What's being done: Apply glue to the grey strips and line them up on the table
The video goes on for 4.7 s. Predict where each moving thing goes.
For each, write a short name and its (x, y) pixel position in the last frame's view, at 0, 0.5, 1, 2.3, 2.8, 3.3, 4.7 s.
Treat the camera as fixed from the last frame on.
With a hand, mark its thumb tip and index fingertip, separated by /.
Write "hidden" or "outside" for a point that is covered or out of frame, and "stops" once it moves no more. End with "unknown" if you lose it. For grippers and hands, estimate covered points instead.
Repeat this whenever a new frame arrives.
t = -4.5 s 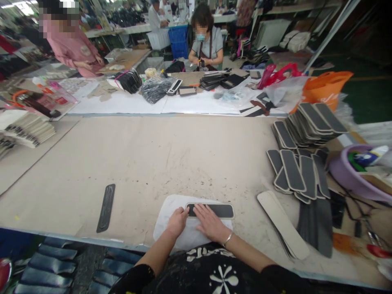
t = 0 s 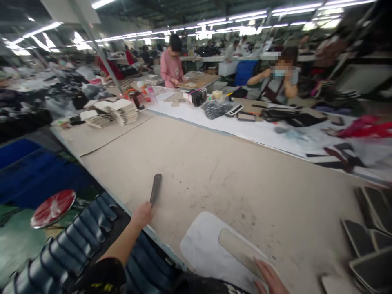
dark grey flexible strip: (156, 190) (244, 254) (264, 275) (256, 257) stops
cream oblong backing piece: (244, 252) (248, 250) (251, 251) (250, 256) stops
left hand: (151, 210)/(151, 210) (213, 247)/(215, 251) (227, 245)/(228, 248) (224, 232)/(224, 232) (222, 232)/(224, 228) (222, 232)/(225, 226) (231, 253)/(234, 235)
right hand: (257, 280)/(252, 264) (274, 259)/(263, 247) (286, 282)/(279, 285) (280, 281)/(282, 280) stops

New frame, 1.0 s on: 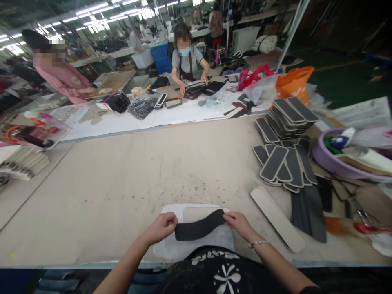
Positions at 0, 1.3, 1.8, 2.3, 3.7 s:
dark grey flexible strip: (200, 228) (207, 214) stops
cream oblong backing piece: (199, 214) (208, 215) stops
left hand: (171, 228)/(174, 229) (184, 213)/(185, 213) (183, 214)/(184, 210) (183, 214)/(184, 208) (194, 225)/(192, 210)
right hand: (223, 217)/(223, 222) (230, 216)/(231, 214) stops

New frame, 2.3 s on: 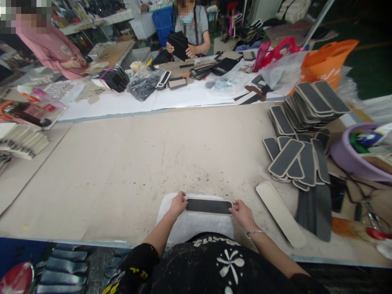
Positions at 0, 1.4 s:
left hand: (184, 203)/(185, 197) (195, 215)/(194, 200)

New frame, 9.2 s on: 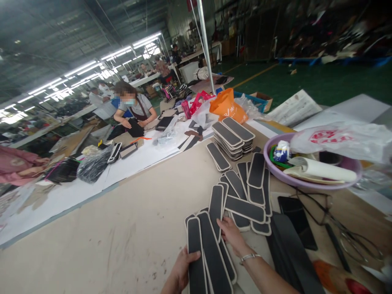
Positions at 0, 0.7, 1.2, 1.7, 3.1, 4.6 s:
dark grey flexible strip: (195, 257) (190, 273) hidden hidden hidden hidden
cream oblong backing piece: (195, 257) (190, 273) hidden hidden hidden hidden
bunch of cream-bordered grey strips: (213, 249) (200, 261) (198, 268) (192, 281) (174, 243) (182, 236)
left hand: (201, 254)/(201, 244) (186, 251)/(197, 252) (190, 265)/(193, 256) (181, 280)/(187, 268) (165, 255)/(171, 250) (188, 248)/(185, 238)
right hand: (219, 219)/(218, 222) (209, 255)/(208, 251) (198, 253)/(202, 245) (189, 274)/(196, 248) (194, 260)/(182, 239) (185, 251)/(185, 238)

